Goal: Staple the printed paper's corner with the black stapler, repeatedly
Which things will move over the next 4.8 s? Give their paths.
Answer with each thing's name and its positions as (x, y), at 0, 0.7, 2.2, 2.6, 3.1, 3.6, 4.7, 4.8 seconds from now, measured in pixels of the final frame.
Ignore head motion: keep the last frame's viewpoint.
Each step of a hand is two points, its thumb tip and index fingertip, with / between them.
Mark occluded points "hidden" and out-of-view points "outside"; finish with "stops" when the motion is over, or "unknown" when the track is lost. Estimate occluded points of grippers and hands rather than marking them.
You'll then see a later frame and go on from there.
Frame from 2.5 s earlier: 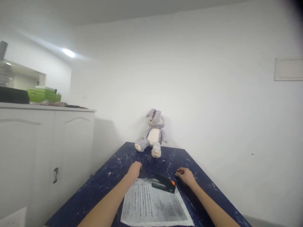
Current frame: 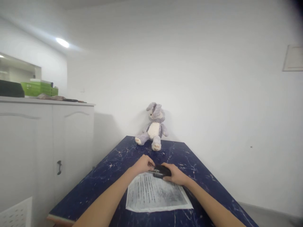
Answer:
black stapler: (162, 172) (163, 171) (163, 170) (175, 184) (193, 172) (176, 165) (161, 176) (161, 175)
printed paper: (156, 192) (156, 192) (157, 192) (169, 201) (192, 189) (184, 184) (157, 193) (157, 194)
left hand: (154, 171)/(156, 167) (154, 173)/(157, 172) (157, 169)/(157, 166) (156, 159)/(154, 166) (158, 167)/(156, 172) (156, 165)/(155, 170) (145, 161)/(149, 161) unknown
right hand: (165, 179)/(160, 169) (165, 179)/(161, 169) (162, 176)/(161, 168) (180, 195)/(172, 185) (197, 175)/(190, 167) (180, 168)/(173, 157) (163, 180)/(163, 170) (161, 182)/(162, 173)

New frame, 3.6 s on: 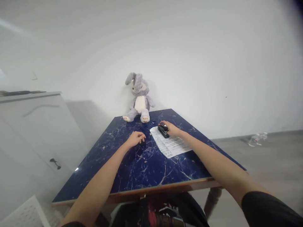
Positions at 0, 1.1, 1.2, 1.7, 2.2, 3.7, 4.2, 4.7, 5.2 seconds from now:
black stapler: (163, 130) (150, 143) (150, 142) (166, 121) (166, 131) (168, 132) (174, 127) (152, 136) (152, 138)
printed paper: (171, 142) (148, 156) (149, 157) (144, 152) (145, 149) (144, 148) (148, 150) stops
left hand: (145, 136)/(145, 139) (134, 135)/(138, 134) unknown
right hand: (167, 131)/(160, 124) (152, 145)/(151, 137) (151, 147)/(151, 140) (166, 123)/(167, 120) (166, 135)/(163, 130) (153, 139)/(153, 137) (174, 125)/(172, 122) (153, 137)/(150, 133) (157, 135)/(153, 133)

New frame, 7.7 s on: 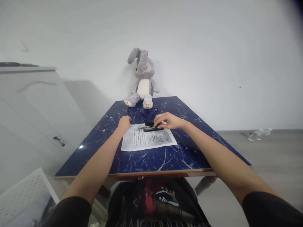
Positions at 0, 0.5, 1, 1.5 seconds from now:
left hand: (129, 123)/(132, 122) (143, 117)/(143, 117) (144, 118)/(141, 117) (147, 122)/(144, 120)
right hand: (159, 127)/(154, 127) (156, 124)/(155, 124) (171, 116)/(170, 116) (152, 131)/(148, 122)

